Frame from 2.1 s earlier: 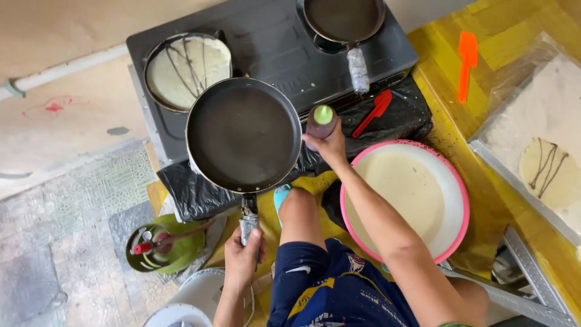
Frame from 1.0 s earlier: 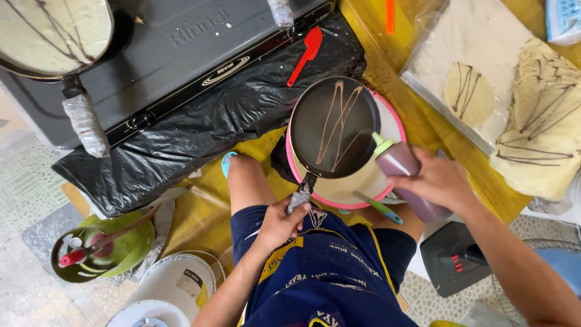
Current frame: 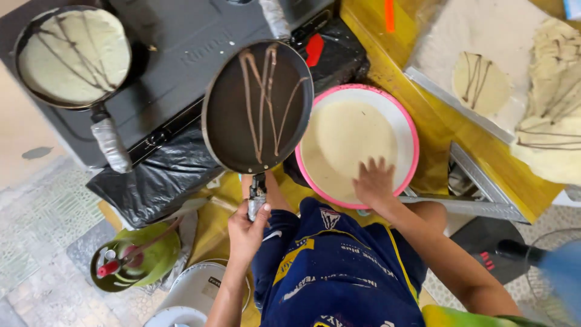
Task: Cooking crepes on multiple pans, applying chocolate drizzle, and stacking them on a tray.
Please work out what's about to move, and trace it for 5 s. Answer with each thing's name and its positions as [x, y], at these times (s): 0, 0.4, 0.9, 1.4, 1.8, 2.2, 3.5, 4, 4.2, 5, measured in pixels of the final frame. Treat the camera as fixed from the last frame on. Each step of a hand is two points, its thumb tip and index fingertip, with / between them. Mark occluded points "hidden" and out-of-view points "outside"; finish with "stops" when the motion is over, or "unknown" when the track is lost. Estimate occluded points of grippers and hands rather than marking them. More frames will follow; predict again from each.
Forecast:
black frying pan with wrapped handle: [258, 107] [342, 124] [341, 124] [352, 113] [343, 111] [376, 98] [370, 125] [383, 138] [377, 137] [353, 95]
ladle with green handle: [392, 185] [394, 179] [416, 172] [397, 135] [400, 113] [391, 139] [428, 148] [386, 188] [382, 193] [389, 197]
left hand: [268, 205]/[264, 214] [307, 189]/[296, 200] [298, 174]/[280, 174] [320, 158]/[315, 173] [312, 170]/[317, 185] [345, 160]/[347, 176] [324, 178]/[310, 185] [322, 175]/[310, 177] [316, 172]/[310, 178] [324, 165]/[324, 178]
right hand: [352, 181]/[360, 165] [410, 188]/[410, 188] [473, 200]/[459, 187] [455, 177]/[446, 156] [455, 156]/[449, 136] [450, 182]/[444, 161] [461, 189]/[467, 173] [414, 212]/[414, 204] [392, 227]/[402, 210] [388, 106]/[387, 96]

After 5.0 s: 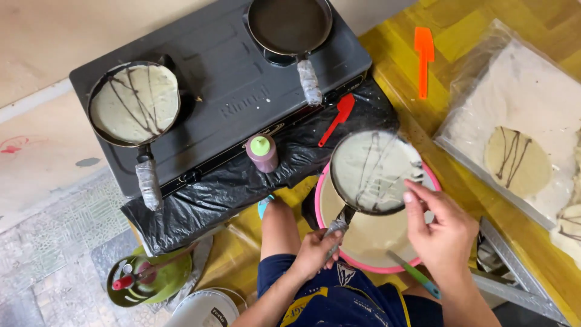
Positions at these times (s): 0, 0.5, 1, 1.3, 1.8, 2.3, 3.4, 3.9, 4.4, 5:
black frying pan with wrapped handle: [376, 172] [217, 83] [246, 90] [299, 83] [299, 83] [299, 83] [299, 83] [299, 83] [242, 84] [282, 15]
black frying pan with wrapped handle: [290, 20] [290, 20] [290, 20] [290, 20] [290, 20] [290, 20] [290, 20] [290, 20] [290, 20] [404, 25]
small crepe with chocolate lines: [517, 161] [517, 161] [517, 161] [517, 161] [496, 161] [505, 160] outside outside hidden hidden
left hand: [340, 231]/[338, 244] [220, 155]/[228, 170] [228, 147]/[226, 166] [389, 177]/[382, 150] [494, 142]/[506, 124] [498, 141]/[505, 130] outside [481, 216]/[489, 190] [224, 145]/[232, 155] [263, 69]/[263, 89]
right hand: [408, 196]/[409, 186] [372, 144]/[370, 143] [375, 165]/[376, 161] [538, 185]/[540, 185] [526, 150]/[526, 150] [534, 149]/[534, 149] outside [545, 226]/[563, 214] [320, 61]/[320, 75] [412, 123]/[396, 119]

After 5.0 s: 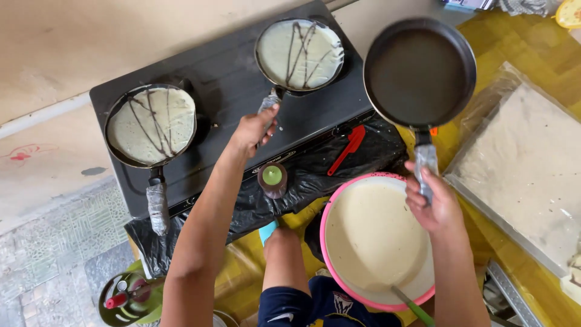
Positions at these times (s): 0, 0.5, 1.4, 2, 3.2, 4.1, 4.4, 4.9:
black frying pan with wrapped handle: [300, 55] [308, 76] stops
black frying pan with wrapped handle: [419, 73] [382, 134] [265, 209] [386, 250] [337, 213] [378, 227] [377, 214] [364, 204]
chocolate squeeze bottle with green cap: [273, 180] [273, 180] [336, 212] [464, 304] [281, 186] stops
ladle with green handle: [411, 305] [411, 305] [411, 305] [411, 305] [404, 296] [449, 285] [441, 261] [442, 248]
left hand: [276, 104]/[275, 124] [263, 125]/[251, 108] [262, 293]/[258, 312] [351, 313]/[342, 319] [306, 296]/[291, 300] [341, 266]/[325, 278] [347, 257]/[336, 269] [346, 272]/[350, 284]
right hand: [424, 170]/[408, 163] [420, 221]/[387, 222] [315, 215]/[343, 184] [432, 298]/[460, 269] [415, 300]/[423, 305] outside/[503, 316] [496, 319]/[490, 300] [498, 305]/[489, 285]

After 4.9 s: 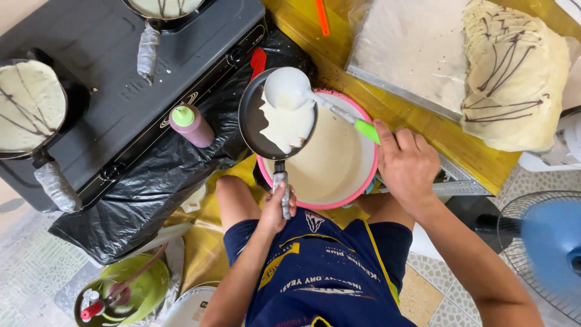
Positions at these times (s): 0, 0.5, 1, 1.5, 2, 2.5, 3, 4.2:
black frying pan with wrapped handle: [278, 114] [324, 126] [330, 132] [342, 130] [298, 124] [330, 143] [327, 128] [90, 67]
black frying pan with wrapped handle: [24, 107] [24, 107] [24, 107] [24, 107] [24, 107] [24, 107] [24, 107] outside
ladle with green handle: [331, 108] [353, 121] [379, 118] [366, 125] [388, 149] [351, 189] [362, 196] [362, 196]
small crepe with chocolate lines: [26, 105] [26, 105] [26, 105] [26, 105] [26, 105] [26, 105] [26, 105] outside
left hand: [283, 180]/[292, 190] [303, 159]/[302, 176] [305, 186]/[300, 196] [319, 196]/[317, 204] [281, 184]/[260, 190] [284, 190]/[269, 196] [292, 191]/[285, 203] [97, 149]/[113, 159]
right hand: [389, 138]/[376, 124] [401, 161]/[397, 140] [413, 164]/[421, 141] [413, 167]/[410, 146] [420, 181]/[419, 168] [357, 200]/[375, 204] [358, 215]/[363, 182] [143, 68]/[114, 82]

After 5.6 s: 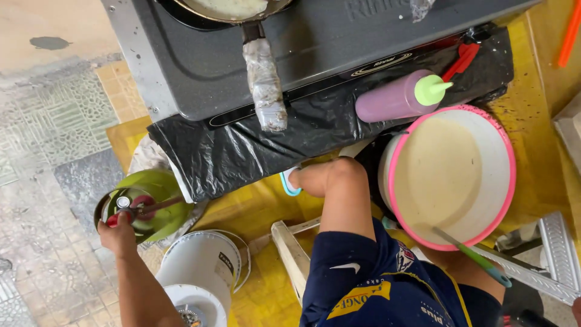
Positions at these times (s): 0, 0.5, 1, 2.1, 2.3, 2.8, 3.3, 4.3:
black frying pan with wrapped handle: hidden hidden outside outside outside outside outside [257, 118]
left hand: [120, 211]/[110, 220] [118, 213]/[118, 222] [121, 212]/[97, 233] [351, 200]/[349, 192] [390, 207]/[379, 193] [413, 214]/[403, 206] outside [313, 267]/[305, 274]

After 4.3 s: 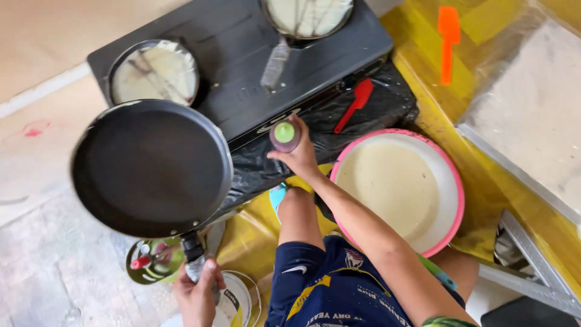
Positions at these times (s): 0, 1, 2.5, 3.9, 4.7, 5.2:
black frying pan with wrapped handle: [152, 169] [395, 200] [375, 172] [379, 161] [424, 205] [440, 200]
chocolate squeeze bottle with green cap: [286, 136] [476, 285] [297, 133] stops
ladle with green handle: [434, 270] [434, 270] [433, 235] [454, 184] [454, 209] [492, 211]
left hand: [210, 261]/[211, 268] [361, 260]/[348, 260] [339, 230]/[323, 230] [348, 213]/[348, 227] [384, 234]/[371, 241] [386, 249]/[375, 255]
right hand: [268, 155]/[296, 116] [435, 287]/[458, 254] [452, 249]/[450, 247] [499, 238]/[501, 220] [481, 260]/[493, 241] [513, 267]/[531, 250]

